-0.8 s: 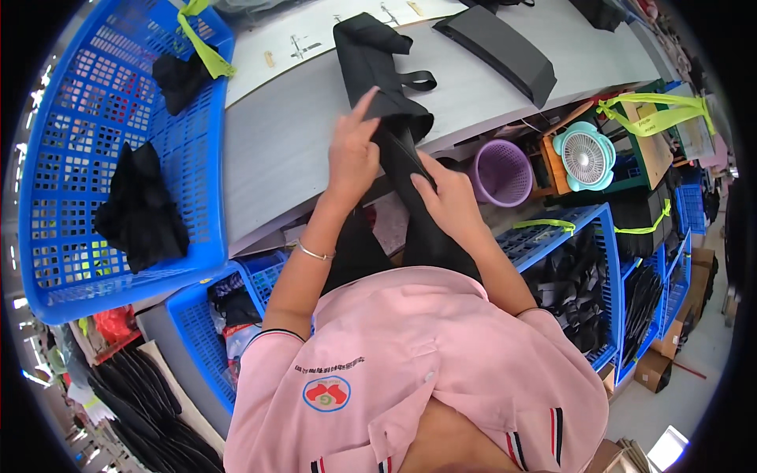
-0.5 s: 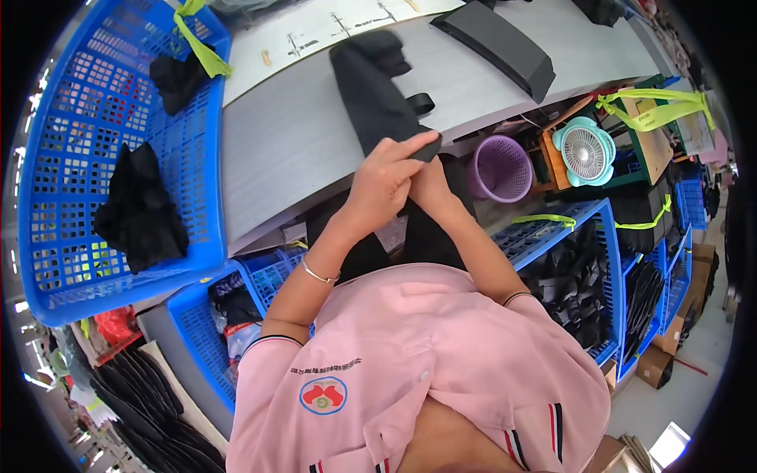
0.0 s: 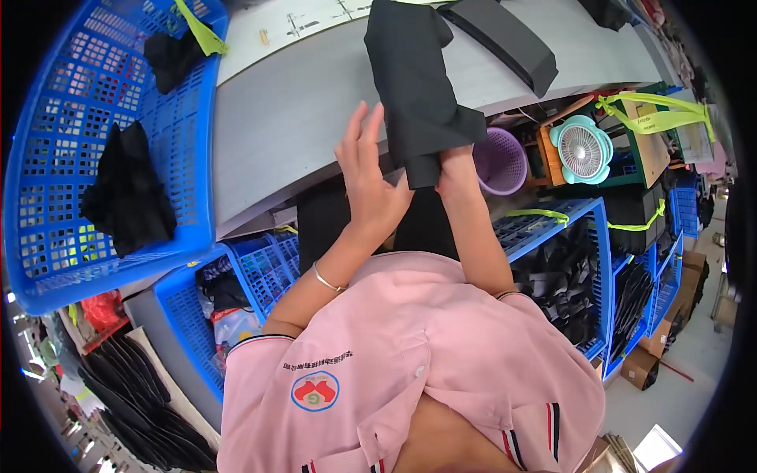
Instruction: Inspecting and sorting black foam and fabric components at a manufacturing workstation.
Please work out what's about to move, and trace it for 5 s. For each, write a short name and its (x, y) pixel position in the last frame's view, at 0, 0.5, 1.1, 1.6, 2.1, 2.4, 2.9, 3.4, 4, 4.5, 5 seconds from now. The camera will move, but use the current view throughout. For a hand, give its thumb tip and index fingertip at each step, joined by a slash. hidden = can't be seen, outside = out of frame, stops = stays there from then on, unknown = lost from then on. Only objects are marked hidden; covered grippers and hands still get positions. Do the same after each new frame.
black fabric pouch with strap loop: (416, 85) (410, 96) (400, 104) (385, 95) (381, 77) (380, 82) (352, 88) (355, 95) (373, 118) (394, 138) (394, 147)
black foam insert panel: (422, 169) (438, 177) (416, 181) hidden hidden hidden hidden hidden hidden hidden hidden
left hand: (395, 165)/(383, 108) (412, 171)/(421, 122) (394, 182)/(392, 135) (338, 164)/(336, 142) (380, 162)/(388, 157) (384, 158)/(393, 159) (338, 142)/(331, 127) (356, 106)/(368, 94) (351, 71)/(331, 50) (304, 81)/(302, 77) (338, 103)/(332, 103)
right hand: (437, 109)/(421, 99) (447, 126)/(426, 113) (423, 120)/(405, 114) (383, 150)/(374, 128) (370, 148)/(366, 130) (364, 137)/(361, 123) (346, 143)/(340, 126) (354, 164)/(350, 151) (392, 192)/(393, 166) (442, 178)/(436, 173) (443, 191)/(436, 188)

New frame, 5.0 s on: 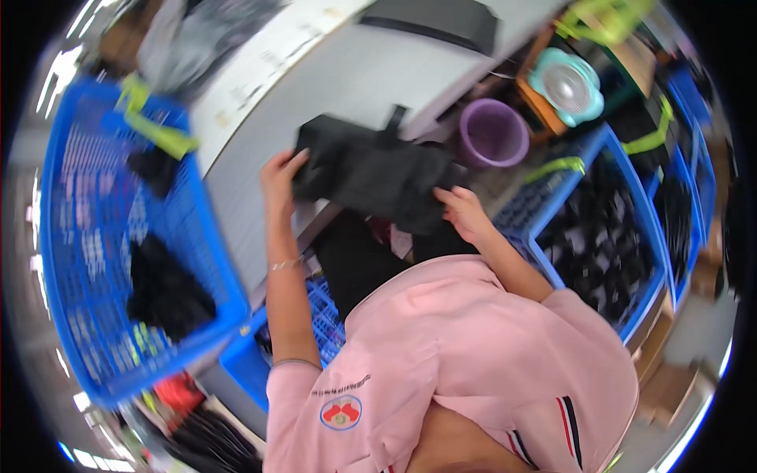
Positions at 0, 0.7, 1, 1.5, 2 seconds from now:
black fabric pouch with strap loop: (373, 171) (558, 188) (640, 249) hidden hidden
left hand: (306, 155)/(302, 156) (266, 159)/(268, 153) (266, 158)/(266, 153) (274, 162)/(277, 159) (164, 185)/(159, 194)
right hand: (437, 192)/(430, 192) (561, 234)/(560, 234) (634, 276)/(629, 276) (484, 190)/(488, 176) (449, 187)/(448, 173)

